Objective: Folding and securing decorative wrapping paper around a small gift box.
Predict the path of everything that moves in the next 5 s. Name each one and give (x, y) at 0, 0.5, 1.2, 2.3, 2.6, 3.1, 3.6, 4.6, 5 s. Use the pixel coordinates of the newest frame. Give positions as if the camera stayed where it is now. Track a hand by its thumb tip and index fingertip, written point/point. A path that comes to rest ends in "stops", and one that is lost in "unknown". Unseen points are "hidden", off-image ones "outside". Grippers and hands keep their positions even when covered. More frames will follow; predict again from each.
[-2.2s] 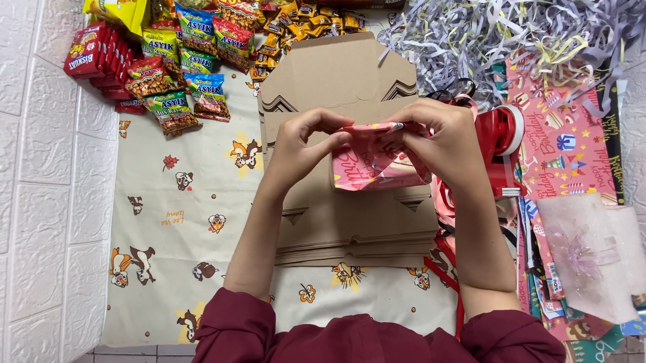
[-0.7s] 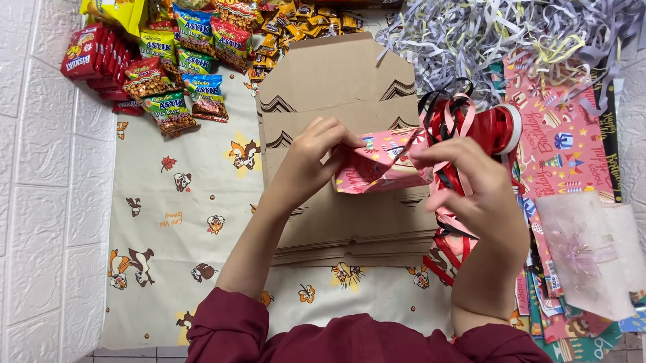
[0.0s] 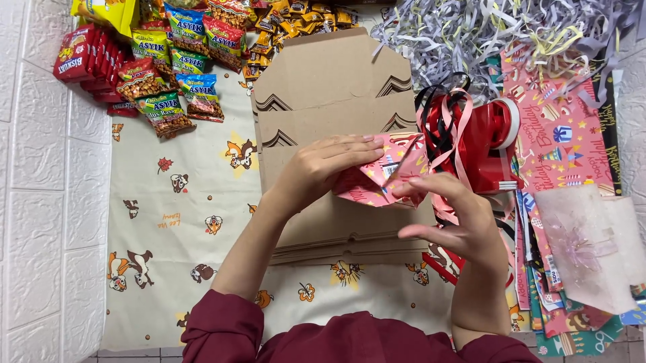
gift box in pink birthday wrapping paper: (382, 168) (382, 175) (376, 162) (377, 159) (373, 158) (376, 152) (376, 156) stops
left hand: (361, 156)/(382, 157) (363, 164)/(380, 163) (380, 206)/(377, 172) (372, 183)/(359, 153) (353, 192)/(344, 174) (355, 178)/(353, 178) (368, 181)/(361, 178) (361, 176)/(355, 181) (357, 175)/(352, 180)
right hand: (395, 232)/(409, 180) (403, 203)/(403, 214) (405, 184)/(404, 184) (408, 180)/(416, 168) (408, 177)/(418, 168) (411, 173)/(421, 166) (407, 170)/(412, 171) (447, 157)/(432, 157) (415, 187)/(420, 181)

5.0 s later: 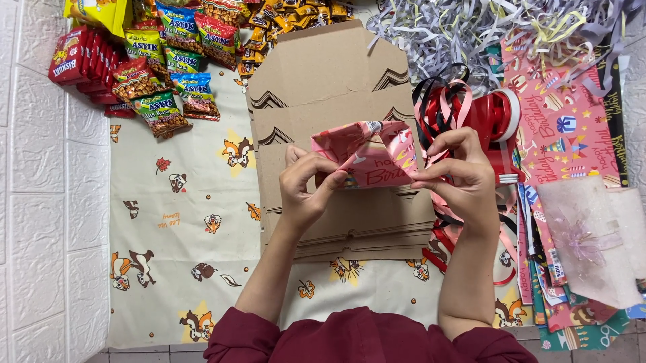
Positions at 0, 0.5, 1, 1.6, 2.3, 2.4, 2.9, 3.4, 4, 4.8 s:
gift box in pink birthday wrapping paper: (367, 156) (368, 151) (368, 148) (368, 146) (369, 142) (369, 140) (368, 141) (370, 149) (369, 144) (368, 138)
left hand: (350, 172)/(344, 176) (343, 190)/(328, 169) (338, 176)/(332, 178) (350, 170)/(349, 173) (370, 159)/(367, 159) (373, 160)/(368, 159) (375, 165)/(366, 161) (369, 150)/(365, 152) (344, 163)/(330, 148) (338, 153)/(316, 165)
right hand: (410, 183)/(415, 176) (392, 172)/(408, 166) (392, 171)/(410, 167) (398, 168)/(406, 141) (388, 158)/(399, 141) (389, 154)/(384, 145) (381, 159)/(379, 154) (381, 151)/(378, 146) (386, 128)/(392, 124) (402, 135)/(423, 93)

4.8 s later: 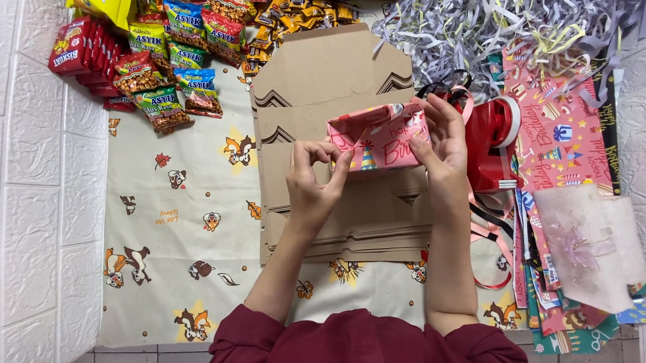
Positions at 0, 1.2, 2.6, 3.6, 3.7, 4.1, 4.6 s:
left hand: (347, 153)/(325, 164) (375, 143)/(377, 118) (368, 146)/(369, 114) (367, 145)/(360, 114) (368, 144)/(361, 117) (361, 150)/(363, 140) (360, 150)/(362, 142)
right hand: (411, 137)/(433, 96) (409, 156)/(433, 103) (406, 113)/(388, 108) (370, 128)/(363, 105) (389, 135)/(375, 102) (401, 131)/(388, 135) (426, 119)/(407, 124)

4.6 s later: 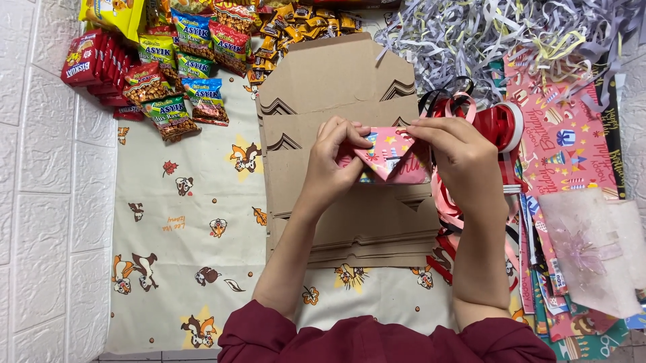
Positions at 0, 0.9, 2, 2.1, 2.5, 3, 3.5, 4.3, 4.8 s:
gift box in pink birthday wrapping paper: (385, 156) (385, 167) (384, 171) (384, 170) (378, 157) stops
left hand: (364, 157)/(366, 150) (368, 169)/(367, 166) (381, 198)/(392, 179) (382, 195)/(393, 177) (377, 189)/(368, 153) (328, 148)/(339, 135) (373, 181)/(377, 168) (373, 182)/(376, 170) (366, 182)/(381, 183)
right hand: (429, 127)/(410, 132) (407, 223)/(422, 138) (432, 146)/(447, 109) (425, 139)/(429, 110) (375, 186)/(373, 165) (382, 182)/(375, 173) (376, 183)/(382, 174) (386, 183)/(384, 177) (398, 181)/(394, 183)

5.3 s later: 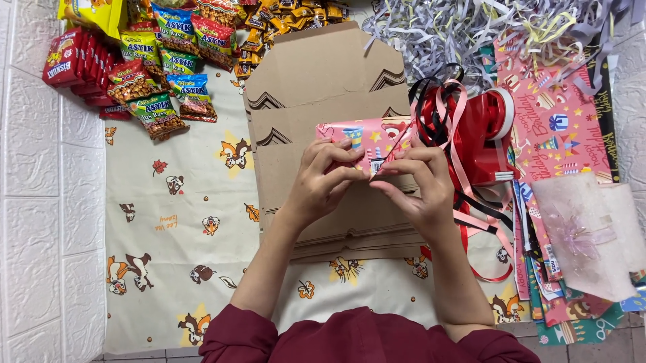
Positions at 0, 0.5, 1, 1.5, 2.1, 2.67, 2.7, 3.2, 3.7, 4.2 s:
small piece of clear tape: hidden hidden hidden hidden hidden (498, 187) (498, 187) (499, 193) (479, 196) (377, 189)
left hand: (361, 174)/(365, 174) (371, 188)/(365, 167) (366, 174)/(357, 167) stops
right hand: (374, 177)/(387, 163) (373, 173)/(384, 153) (505, 135)/(513, 125) (506, 160)/(507, 166) (514, 163)/(517, 174) (503, 183)/(497, 188) (503, 183)/(495, 189) (504, 189)/(503, 197) (495, 192)/(526, 155) (384, 186)/(386, 186)

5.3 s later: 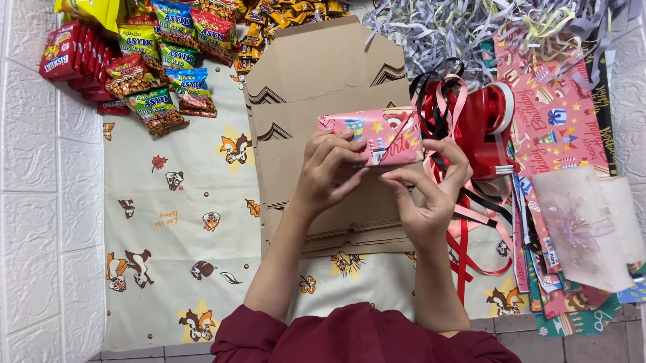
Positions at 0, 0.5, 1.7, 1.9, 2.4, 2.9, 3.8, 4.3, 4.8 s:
gift box in pink birthday wrapping paper: (370, 138) (369, 137) (371, 138) (371, 138) (370, 138) (371, 137) (370, 140) (357, 148) (350, 154)
left hand: (370, 168)/(364, 157) (369, 168)/(365, 157) (370, 168)/(366, 156) (370, 168)/(366, 157) (368, 169)/(366, 157) (369, 168)/(368, 156) (305, 154)/(311, 123) (295, 159)/(309, 134) (323, 161)/(302, 120)
right hand: (386, 177)/(389, 174) (373, 165)/(376, 163) (376, 171)/(379, 169) (375, 168)/(378, 164) (375, 168)/(405, 146) (377, 185)/(383, 171) (451, 141)/(439, 112) (435, 154)/(407, 137) (387, 154)/(402, 123)

